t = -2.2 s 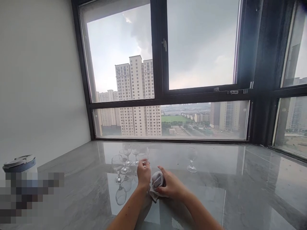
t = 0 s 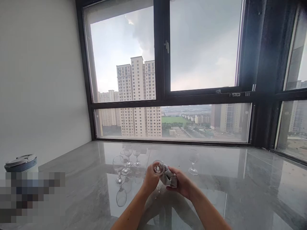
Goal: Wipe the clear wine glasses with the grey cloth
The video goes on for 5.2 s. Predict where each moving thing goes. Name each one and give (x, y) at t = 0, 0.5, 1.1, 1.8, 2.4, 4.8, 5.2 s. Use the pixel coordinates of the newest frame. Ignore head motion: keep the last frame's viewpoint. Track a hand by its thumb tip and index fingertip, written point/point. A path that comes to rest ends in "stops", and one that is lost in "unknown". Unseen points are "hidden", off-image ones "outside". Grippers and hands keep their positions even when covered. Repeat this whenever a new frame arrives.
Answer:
grey cloth: (169, 178) (172, 173) (175, 162) (168, 174) (169, 169) (169, 188) (169, 188)
clear wine glass: (158, 169) (160, 169) (154, 165) (162, 174) (162, 171) (168, 170) (198, 171)
left hand: (165, 170)/(164, 170) (165, 171)/(166, 171) (156, 169)/(157, 166) (157, 176)/(159, 174) (157, 174)/(158, 172) unknown
right hand: (168, 165)/(166, 171) (169, 165)/(168, 164) (176, 162)/(179, 155) (172, 176)/(168, 162) (172, 169)/(171, 157) (165, 167)/(174, 152) (186, 156)/(207, 151)

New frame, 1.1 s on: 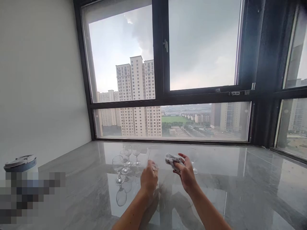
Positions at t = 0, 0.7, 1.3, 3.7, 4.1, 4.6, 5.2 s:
grey cloth: (174, 161) (167, 173) (168, 168) (168, 187) stops
clear wine glass: (153, 165) (162, 174) (162, 170) (167, 169) (197, 170) (201, 169) (201, 168)
left hand: (156, 168)/(156, 165) (156, 175)/(159, 174) (156, 174)/(157, 172) unknown
right hand: (175, 161)/(178, 154) (171, 175)/(167, 162) (172, 168)/(170, 156) (164, 166)/(174, 151) (185, 155)/(206, 150) (191, 157)/(213, 155) (193, 159)/(210, 155)

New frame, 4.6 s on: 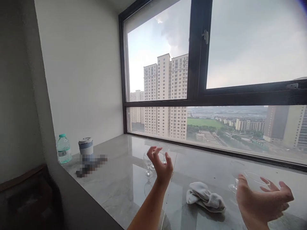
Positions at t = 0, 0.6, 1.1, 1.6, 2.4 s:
grey cloth: (205, 197) (205, 197) (205, 197) (199, 195) (205, 179)
clear wine glass: (148, 164) (148, 164) (148, 164) (159, 159) (180, 167)
left hand: (165, 154)/(162, 149) (159, 149)/(151, 143) (155, 153)/(146, 146) (163, 154)/(157, 144) (183, 164)/(181, 153)
right hand: (239, 173)/(281, 179) (242, 175)/(274, 178) (243, 173)/(282, 179) (201, 187)/(196, 168) (205, 181)/(205, 167)

